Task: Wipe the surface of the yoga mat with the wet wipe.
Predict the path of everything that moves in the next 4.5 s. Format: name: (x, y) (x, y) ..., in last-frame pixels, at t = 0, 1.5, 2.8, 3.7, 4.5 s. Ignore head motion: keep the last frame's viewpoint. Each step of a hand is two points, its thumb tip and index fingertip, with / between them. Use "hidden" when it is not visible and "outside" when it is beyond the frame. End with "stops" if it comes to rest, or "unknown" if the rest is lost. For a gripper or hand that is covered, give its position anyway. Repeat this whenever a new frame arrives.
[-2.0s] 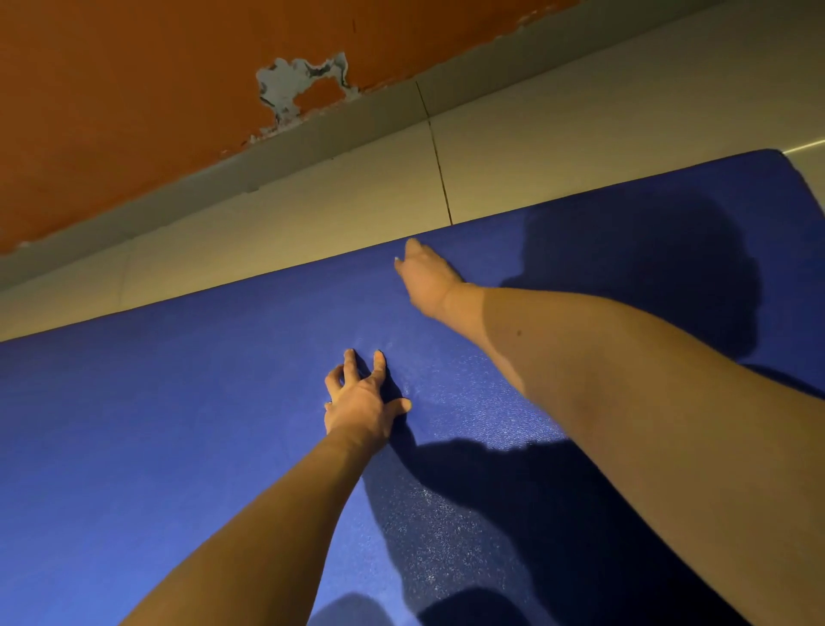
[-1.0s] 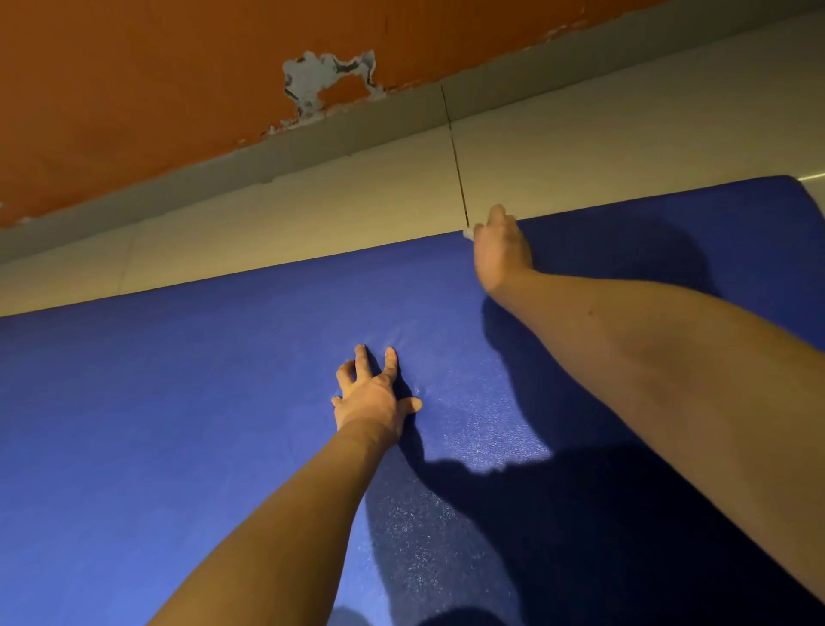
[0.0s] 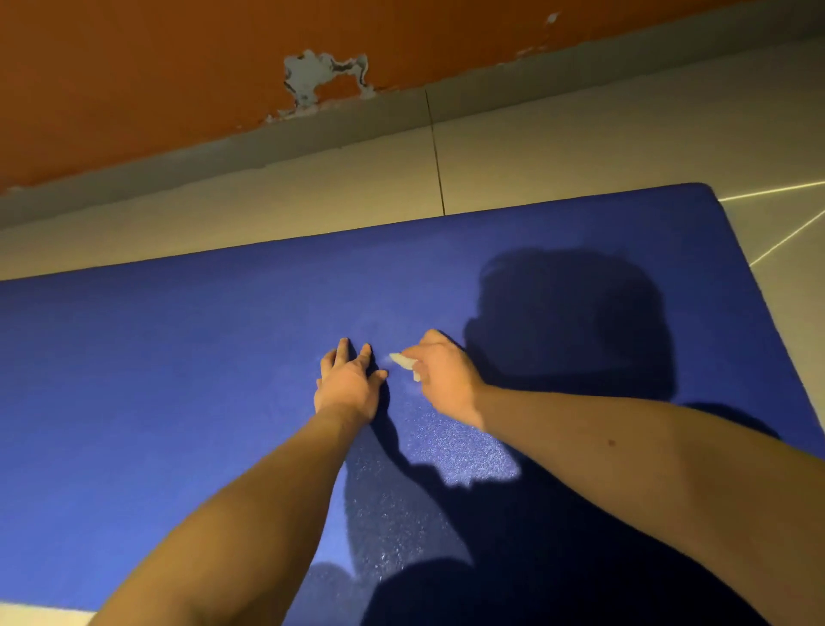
white wet wipe: (406, 364) (437, 511) (335, 463) (398, 236) (337, 256)
left hand: (383, 369)/(365, 344) (419, 518)/(422, 528) (278, 461)/(277, 466) (348, 321)/(323, 293) (347, 319)/(319, 280)
right hand: (425, 367)/(408, 356) (472, 516)/(466, 522) (337, 468)/(332, 457) (415, 241)/(405, 254) (346, 260)/(342, 253)

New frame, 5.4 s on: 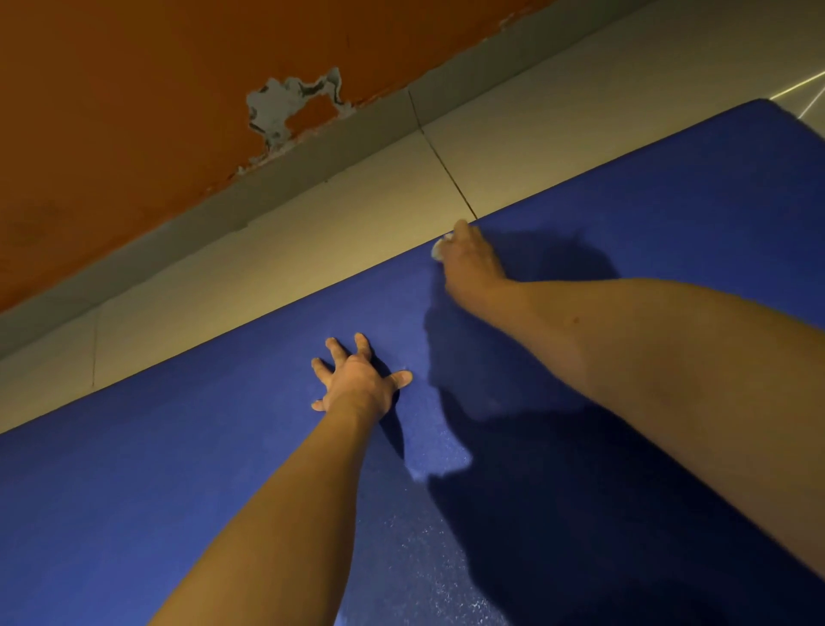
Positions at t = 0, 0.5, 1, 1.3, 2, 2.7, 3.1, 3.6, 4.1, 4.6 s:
white wet wipe: (441, 248) (396, 317) (387, 339) (458, 274) (469, 282) (458, 300) (375, 399) (438, 354) (498, 325) (410, 457)
left hand: (409, 372)/(357, 333) (410, 371)/(357, 333) (404, 375)/(356, 331) (410, 370)/(357, 331) (410, 369)/(358, 330) (425, 451)/(362, 404) (406, 456)/(366, 401) (404, 492)/(351, 449) (407, 491)/(352, 448) (405, 535)/(346, 484)
right hand: (455, 261)/(443, 259) (408, 319)/(400, 322) (398, 350)/(392, 342) (473, 287)/(463, 284) (487, 300)/(481, 290) (475, 313)/(462, 312) (376, 419)/(372, 418) (446, 371)/(439, 366) (501, 336)/(505, 320) (437, 464)/(420, 451)

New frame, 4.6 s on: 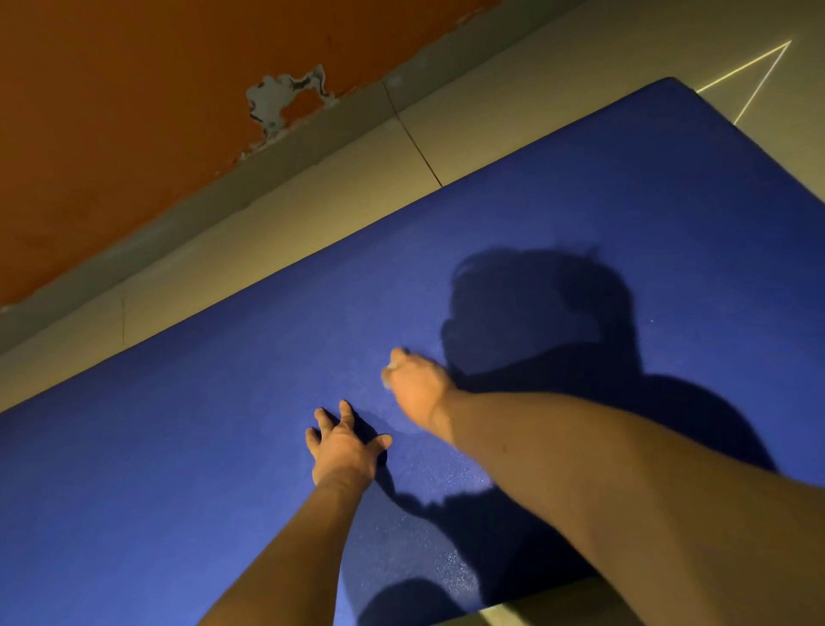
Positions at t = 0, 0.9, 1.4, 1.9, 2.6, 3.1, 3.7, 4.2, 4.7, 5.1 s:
white wet wipe: (388, 374) (467, 316) (406, 395) (401, 431) (437, 408) (436, 417) (430, 481) (407, 552) (488, 465) (443, 563)
left hand: (385, 432)/(338, 399) (388, 433)/(341, 398) (388, 433)/(341, 398) (380, 450)/(344, 408) (404, 502)/(358, 455) (403, 503)/(358, 455) (392, 532)/(353, 479) (392, 584)/(349, 526) (393, 590)/(355, 537) (392, 601)/(359, 547)
right hand: (409, 377)/(396, 371) (489, 328)/(478, 321) (427, 399)/(414, 391) (419, 443)/(405, 425) (458, 436)/(436, 422) (463, 430)/(435, 419) (447, 494)/(422, 486) (421, 576)/(402, 548) (504, 484)/(484, 462) (479, 613)/(456, 590)

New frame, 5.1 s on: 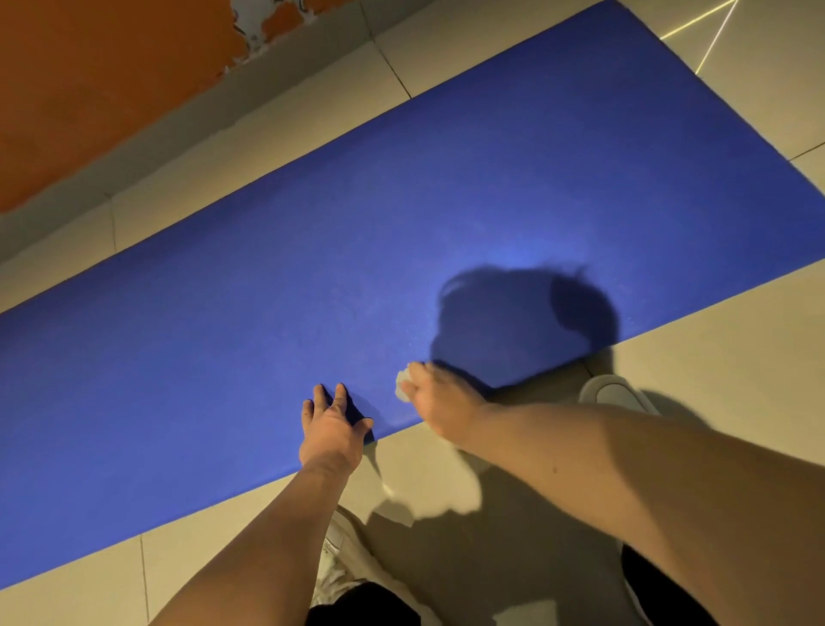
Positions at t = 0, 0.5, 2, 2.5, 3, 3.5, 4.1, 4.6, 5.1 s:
white wet wipe: (405, 383) (439, 370) (412, 330) (399, 373) (404, 381) (375, 361) (258, 325) (244, 359) (228, 407)
left hand: (363, 415)/(336, 381) (363, 416)/(337, 382) (331, 393)/(324, 382) (347, 378)/(351, 380) (401, 389)/(390, 388) (356, 375)/(361, 382) (246, 343)/(264, 340) (188, 382)/(173, 355) (202, 427)/(210, 448)
right hand: (432, 416)/(415, 404) (457, 384)/(444, 375) (421, 351)/(413, 331) (411, 370)/(396, 373) (402, 380)/(402, 381) (398, 351)/(393, 351) (264, 299)/(260, 311) (297, 341)/(272, 334) (269, 349)/(265, 354)

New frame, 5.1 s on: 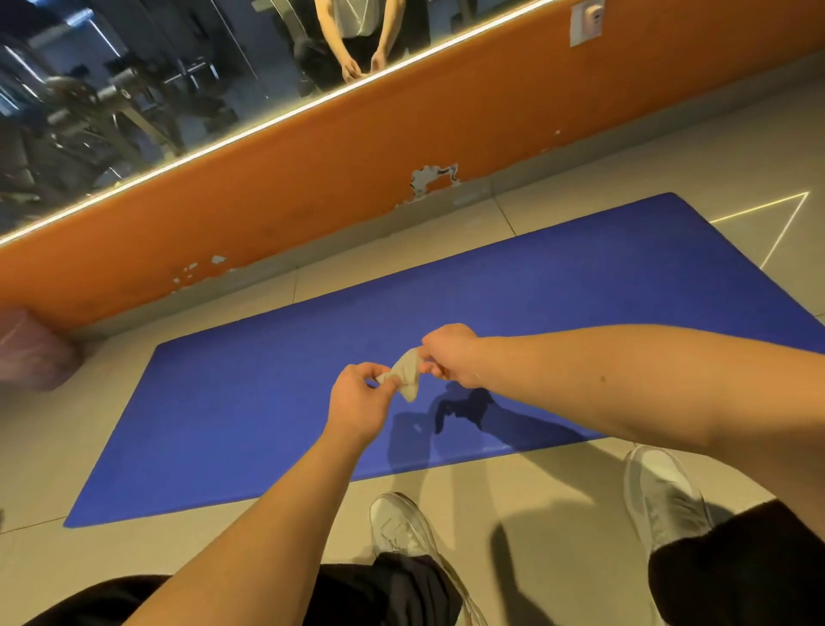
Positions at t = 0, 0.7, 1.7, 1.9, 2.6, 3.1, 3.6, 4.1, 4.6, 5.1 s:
white wet wipe: (405, 373) (402, 365) (475, 369) (475, 360) (449, 367) (426, 364) (463, 314) (459, 294) (446, 288) (425, 293)
left hand: (398, 374)/(398, 386) (378, 380)/(374, 371) (425, 408)/(410, 400) (429, 394)/(410, 382) (437, 394)/(410, 370) (428, 392)/(410, 370) (415, 360)/(391, 345) (412, 350)/(390, 338) (414, 339)/(391, 319) (414, 339)/(391, 318)
right hand: (428, 351)/(423, 355) (409, 368)/(412, 370) (490, 374)/(488, 378) (496, 365)/(494, 368) (467, 368)/(453, 366) (438, 366)/(434, 364) (472, 322)/(465, 319) (468, 299)/(465, 298) (449, 286)/(451, 286) (427, 311)/(422, 295)

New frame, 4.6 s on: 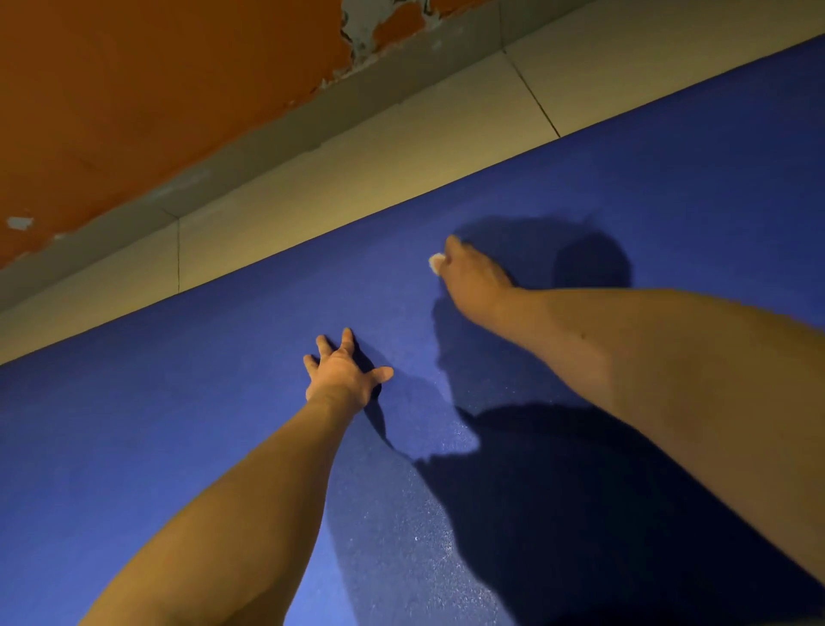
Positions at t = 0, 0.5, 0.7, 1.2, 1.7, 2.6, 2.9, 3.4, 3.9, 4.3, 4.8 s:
white wet wipe: (438, 263) (400, 277) (401, 275) (400, 250) (411, 204) (385, 222) (408, 213) (444, 206) (418, 249) (362, 328) (428, 273)
left hand: (392, 368)/(344, 327) (392, 368)/(344, 325) (392, 368)/(344, 325) (393, 368)/(344, 323) (392, 368)/(344, 323) (392, 367)/(344, 323) (393, 368)/(345, 323) (393, 367)/(345, 323) (389, 370)/(344, 332) (390, 422)/(344, 381) (389, 421)/(344, 378)
right hand: (444, 262)/(446, 256) (409, 313)/(395, 279) (392, 318)/(390, 276) (383, 291)/(384, 252) (386, 241)/(404, 204) (378, 256)/(383, 218) (387, 253)/(407, 216) (432, 241)/(444, 203) (426, 279)/(414, 245) (368, 375)/(363, 335) (421, 317)/(428, 276)

